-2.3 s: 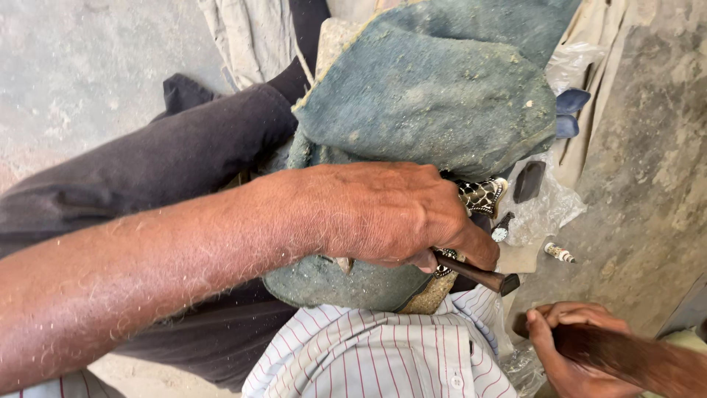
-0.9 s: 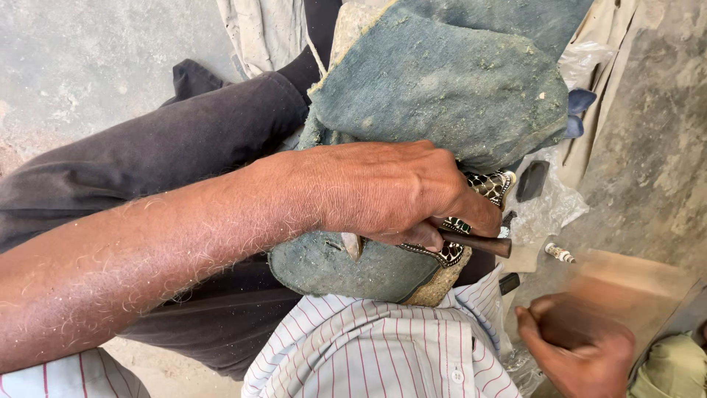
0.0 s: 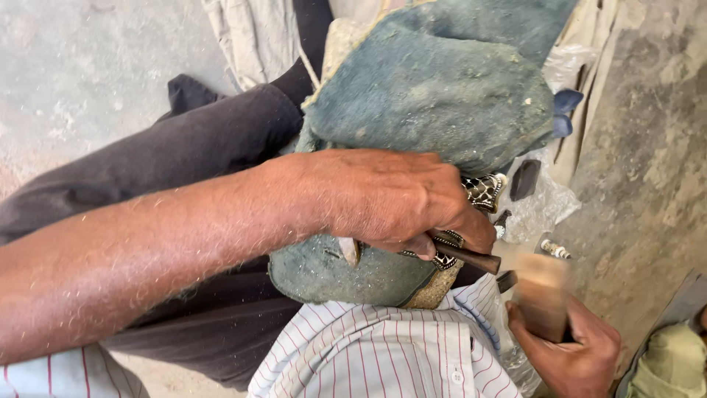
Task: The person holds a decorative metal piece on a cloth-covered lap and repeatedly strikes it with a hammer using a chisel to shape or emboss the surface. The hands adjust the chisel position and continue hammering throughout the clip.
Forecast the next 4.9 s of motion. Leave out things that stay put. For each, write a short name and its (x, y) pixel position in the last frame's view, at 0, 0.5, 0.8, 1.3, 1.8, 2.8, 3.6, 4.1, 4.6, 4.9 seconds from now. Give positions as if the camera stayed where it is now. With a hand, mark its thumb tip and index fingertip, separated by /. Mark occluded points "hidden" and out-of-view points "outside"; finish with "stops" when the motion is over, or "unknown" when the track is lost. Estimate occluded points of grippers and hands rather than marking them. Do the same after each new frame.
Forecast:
dark metal chisel: (460, 254) (442, 268) (441, 270) (438, 274) (465, 236) (446, 252) (445, 241) (414, 186) (411, 185) (392, 191)
wooden mallet stick: (544, 301) (591, 352) (581, 356) (507, 320) (562, 251) (565, 267) (576, 281) (568, 214) (553, 95) (577, 101)
left hand: (429, 266)/(485, 255) (413, 275)/(465, 269) (415, 280)/(469, 268) (414, 279)/(462, 273) (444, 260)/(490, 226) (421, 270)/(472, 245) (424, 264)/(469, 234) (415, 221)/(410, 192) (414, 223)/(419, 178) (403, 228)/(397, 196)
right hand: (518, 314)/(542, 301) (504, 320)/(529, 317) (497, 314)/(523, 307) (502, 318)/(515, 304) (504, 289)/(518, 279) (510, 272)/(524, 261) (526, 262)/(542, 261) (513, 248)/(533, 228) (556, 168)/(559, 142) (543, 151)/(543, 116)

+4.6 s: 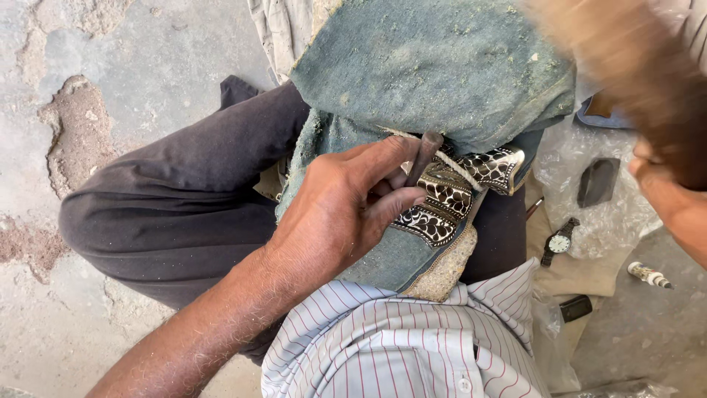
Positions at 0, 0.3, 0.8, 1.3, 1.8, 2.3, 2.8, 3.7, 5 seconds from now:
dark metal chisel: (421, 161) (404, 169) (402, 167) (399, 154) (397, 164) (400, 160) (397, 143) (389, 148) (394, 154)
wooden mallet stick: (635, 72) (671, 76) (668, 73) (669, 85) (629, 43) (646, 45) (621, 39) (569, 76) (560, 107)
left hand: (425, 202)/(429, 153) (415, 209)/(408, 175) (408, 201)/(385, 187) (409, 195)/(408, 143) (412, 204)/(403, 164) (408, 196)/(385, 177) (406, 184)/(404, 131) (407, 183)/(392, 150) (404, 181)/(397, 135)
right hand: (643, 162)/(646, 129) (624, 141)/(623, 99) (617, 126)/(626, 86) (620, 163)/(634, 124) (622, 126)/(632, 93) (617, 120)/(616, 99) (643, 107)/(649, 73) (634, 109)/(629, 84) (630, 113)/(620, 83)

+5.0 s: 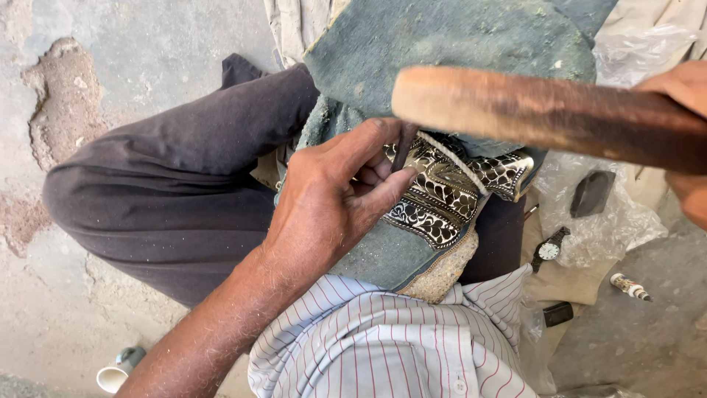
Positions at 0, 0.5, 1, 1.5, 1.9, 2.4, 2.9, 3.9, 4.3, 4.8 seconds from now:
dark metal chisel: (402, 150) (403, 145) (396, 147) (456, 179) (474, 214) (466, 216) (463, 219) (440, 164) (440, 181) (441, 178)
wooden mallet stick: (563, 116) (566, 105) (682, 139) (665, 268) (583, 277) (548, 265) (644, 326) (667, 264) (665, 302) (650, 207)
left hand: (410, 179)/(407, 132) (410, 180)/(406, 136) (405, 182)/(383, 165) (444, 211)/(484, 169) (444, 238)/(508, 206) (433, 234)/(493, 209) (435, 241)/(501, 219) (423, 202)/(466, 155) (420, 210)/(456, 173) (423, 206)/(456, 159)
right hand: (631, 128)/(625, 98) (636, 138)/(625, 106) (640, 114)/(653, 82) (638, 237)/(664, 223) (523, 301)/(543, 295) (528, 296)/(548, 283) (545, 297)/(570, 290) (578, 279)/(611, 252) (572, 287)/(592, 266) (583, 274)/(604, 252)

